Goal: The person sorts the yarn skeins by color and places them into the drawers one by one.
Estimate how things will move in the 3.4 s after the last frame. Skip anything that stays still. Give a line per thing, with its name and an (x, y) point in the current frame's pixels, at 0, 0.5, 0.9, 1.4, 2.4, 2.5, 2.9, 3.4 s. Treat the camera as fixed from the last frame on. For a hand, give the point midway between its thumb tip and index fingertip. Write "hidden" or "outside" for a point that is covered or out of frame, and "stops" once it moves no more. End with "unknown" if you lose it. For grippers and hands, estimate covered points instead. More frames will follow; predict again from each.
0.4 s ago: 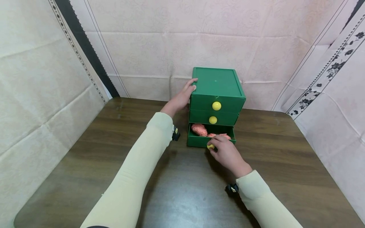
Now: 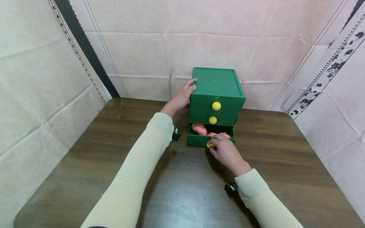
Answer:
green drawer with yellow knob: (209, 137) (209, 136) (208, 134) (208, 131) (208, 128) stops
right hand: (208, 147) (207, 143) (207, 140) (207, 136) (207, 133) stops

